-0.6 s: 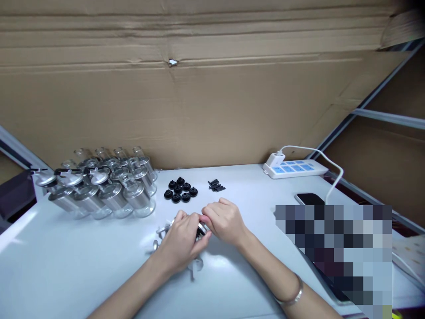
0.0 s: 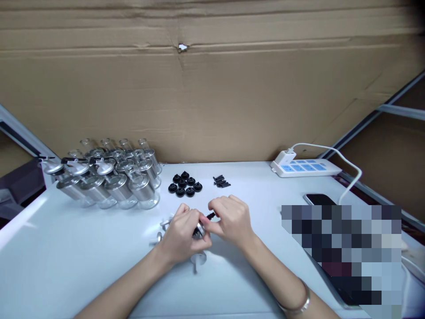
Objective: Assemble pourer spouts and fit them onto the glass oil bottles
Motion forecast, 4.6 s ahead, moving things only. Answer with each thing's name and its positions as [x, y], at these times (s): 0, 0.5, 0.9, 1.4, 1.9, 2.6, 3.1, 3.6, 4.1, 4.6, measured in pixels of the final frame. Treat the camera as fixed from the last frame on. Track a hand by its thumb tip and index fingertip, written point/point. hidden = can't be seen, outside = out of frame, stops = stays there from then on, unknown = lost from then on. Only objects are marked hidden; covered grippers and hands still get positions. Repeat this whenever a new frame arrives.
silver metal pourer spout: [201, 229] [199, 226] [203, 221] [202, 219] [200, 219] [201, 217] [200, 217] [201, 216] [203, 218] [204, 217]
black spout flip lever: [211, 215] [210, 216] [210, 216] [209, 216] [230, 193] [227, 191] [228, 191] [225, 187] stops
round black stopper: [197, 234] [196, 230] [197, 229] [196, 226] [194, 226] [195, 224] stops
left hand: [199, 227]/[202, 232] [196, 223]/[196, 232] [204, 221]/[205, 223] [205, 219]/[203, 219] [206, 220]/[203, 218] [206, 218]/[203, 217] [205, 218]/[203, 217] [206, 218]/[203, 214] [212, 226]/[206, 215] [213, 226]/[206, 216]
right hand: [201, 214]/[212, 218] [203, 208]/[211, 222] [213, 202]/[212, 220] [207, 200]/[216, 215] [233, 187]/[232, 192] [232, 194]/[226, 193] [229, 197]/[225, 193] [228, 191]/[221, 186] [212, 210]/[209, 210] [213, 209]/[213, 213]

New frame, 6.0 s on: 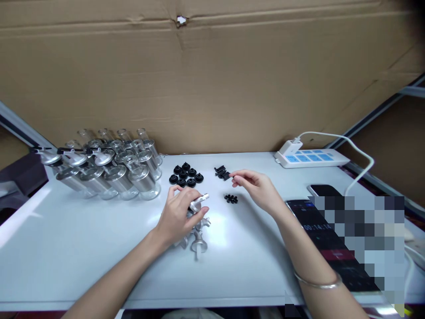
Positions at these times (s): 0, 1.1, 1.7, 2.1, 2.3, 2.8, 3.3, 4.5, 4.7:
silver metal pourer spout: [197, 203] [199, 203] [200, 203] [200, 203] [200, 203] [201, 204] [209, 202] [203, 202] [201, 201]
small black spout tip: [232, 178] [220, 198] [225, 199] [227, 199] [227, 199] hidden hidden hidden hidden
round black stopper: [191, 209] [193, 209] [194, 209] [194, 209] [194, 209] [195, 211] [203, 203] [198, 201] [197, 201]
left hand: [204, 205]/[202, 200] [206, 206]/[203, 199] [206, 206]/[203, 201] [205, 206]/[203, 202] [205, 207]/[203, 202] [206, 208]/[204, 201] [201, 209]/[204, 200] [194, 192]/[192, 206] [193, 189]/[189, 206]
right hand: [233, 177]/[230, 178] [228, 181]/[223, 184] [228, 199]/[223, 201] [229, 200]/[224, 202] [230, 201]/[224, 199] [217, 200]/[212, 194] [211, 199]/[217, 208] [204, 205]/[202, 210] [206, 204]/[204, 204]

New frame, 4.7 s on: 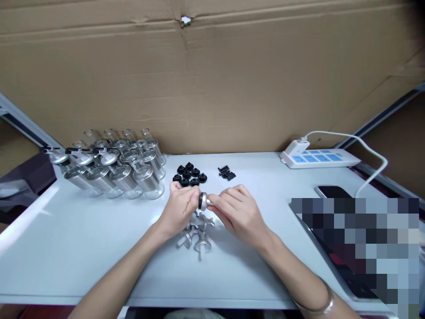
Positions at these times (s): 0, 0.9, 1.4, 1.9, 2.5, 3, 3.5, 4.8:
silver metal pourer spout: [205, 201] [215, 204] [207, 204] [206, 200] [264, 263] [264, 263] [264, 263] [214, 246]
round black stopper: [201, 200] [208, 202] [200, 203] [200, 199] [185, 193] [176, 189] [177, 184] [174, 186]
left hand: [197, 188]/[193, 206] [205, 201]/[204, 205] [196, 199]/[193, 205] [196, 193]/[193, 204] [181, 179]/[178, 188] [169, 191]/[178, 187] [174, 189]/[181, 189] [172, 187]/[178, 189]
right hand: [211, 204]/[208, 204] [216, 200]/[219, 208] [208, 207]/[206, 211] [214, 202]/[209, 198] [240, 185]/[227, 190] [234, 189]/[223, 194] [236, 188]/[227, 196] [220, 253]/[208, 234]

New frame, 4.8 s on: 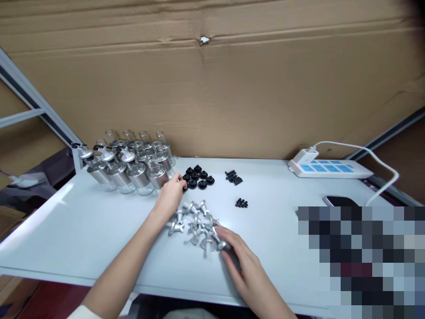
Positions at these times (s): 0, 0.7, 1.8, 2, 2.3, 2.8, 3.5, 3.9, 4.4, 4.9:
steel-sleeved glass oil bottle: [139, 177] [139, 178] [140, 235] [159, 265] [213, 283] [244, 280] [238, 255] [234, 246] stops
silver pourer spout with black stopper: [127, 155] [126, 159] [118, 219] [142, 258] [211, 280] [248, 276] [252, 239] [247, 229] [252, 233] [250, 233]
black spout flip lever: [124, 149] hidden [108, 210] [136, 250] [212, 275] [257, 273] [259, 234] [253, 222] [260, 228] [256, 227]
pile of silver spouts: [195, 224] [195, 224] [195, 224] [195, 224] [195, 224] [195, 224] [205, 228] [201, 214] [198, 211] [194, 215]
left hand: [181, 187]/[187, 189] [137, 160]/[130, 151] [121, 219]/[127, 211] [148, 262]/[159, 247] [223, 310]/[229, 266] [265, 308]/[255, 253] [214, 260]/[218, 217] [209, 238]/[211, 206] [212, 226]/[220, 217] [250, 282]/[246, 225]
right hand: [226, 251]/[215, 232] [225, 252]/[216, 232] [238, 245]/[235, 228] [246, 245]/[243, 230] [254, 251]/[248, 238] [271, 305]/[248, 251] [246, 238]/[243, 231] [239, 227]/[238, 222] [247, 231]/[244, 226] [229, 234]/[242, 223]

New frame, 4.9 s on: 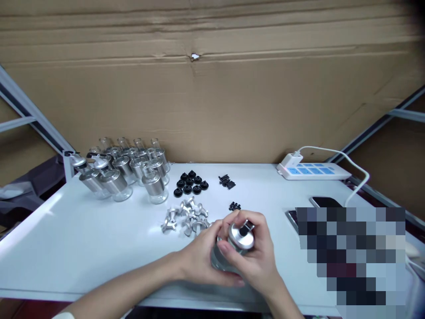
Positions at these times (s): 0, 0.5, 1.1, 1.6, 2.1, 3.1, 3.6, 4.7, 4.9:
steel-sleeved glass oil bottle: [226, 251] [228, 263] [229, 263] [235, 264] [206, 290] [133, 188] [135, 184] stops
silver pourer spout with black stopper: [242, 235] [240, 255] [248, 257] [250, 219] [274, 241] [263, 245] [227, 231] [214, 243] [213, 242]
black spout flip lever: [246, 228] [242, 246] [263, 258] [250, 200] [279, 230] [275, 235] [237, 217] [221, 230] [218, 232]
left hand: [243, 283]/[238, 228] [239, 299]/[225, 272] [240, 295]/[235, 256] [242, 302]/[240, 263] outside/[216, 274] [140, 193]/[123, 178] [180, 212]/[170, 192] [219, 254]/[215, 241] [219, 250]/[215, 240]
right hand: [222, 237]/[233, 225] [220, 264]/[233, 250] [229, 258]/[245, 247] [255, 205]/[241, 217] [274, 230]/[270, 236] [268, 237]/[264, 241] [232, 225]/[233, 232] [206, 229]/[211, 232] [208, 227]/[212, 232]

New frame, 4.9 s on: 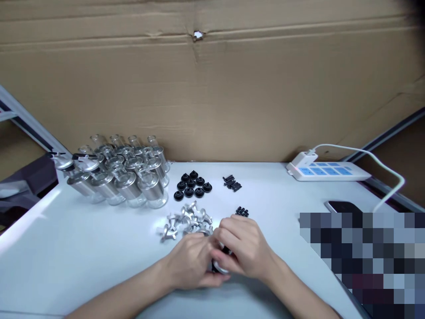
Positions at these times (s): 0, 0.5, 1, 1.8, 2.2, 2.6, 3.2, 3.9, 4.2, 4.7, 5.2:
silver pourer spout with black stopper: [220, 263] [212, 263] [209, 258] [214, 259] [212, 251] [206, 240] [206, 231] [207, 232] [207, 230] [205, 227] [174, 212]
black spout flip lever: [226, 251] [222, 250] [218, 249] [242, 196] [239, 195] hidden hidden hidden hidden hidden hidden
small black spout tip: hidden hidden hidden [224, 245] [220, 236] [215, 225] [217, 219] [219, 224] [226, 220] [222, 199] hidden
left hand: [228, 274]/[222, 259] [227, 276]/[218, 257] [223, 266]/[212, 256] [222, 264]/[216, 259] [218, 257]/[215, 250] [211, 244]/[210, 234] [212, 240]/[209, 226] [212, 241]/[215, 227] [207, 230]/[213, 221] [207, 228]/[210, 219] [174, 217]/[177, 206]
right hand: [215, 250]/[219, 249] [219, 244]/[218, 252] [211, 255]/[217, 248] [248, 191]/[243, 193] [248, 199]/[238, 199] [235, 200]/[226, 198] [219, 223]/[219, 228] [221, 221]/[222, 236] [225, 210]/[232, 235] [235, 198]/[238, 200] [217, 202]/[211, 203]

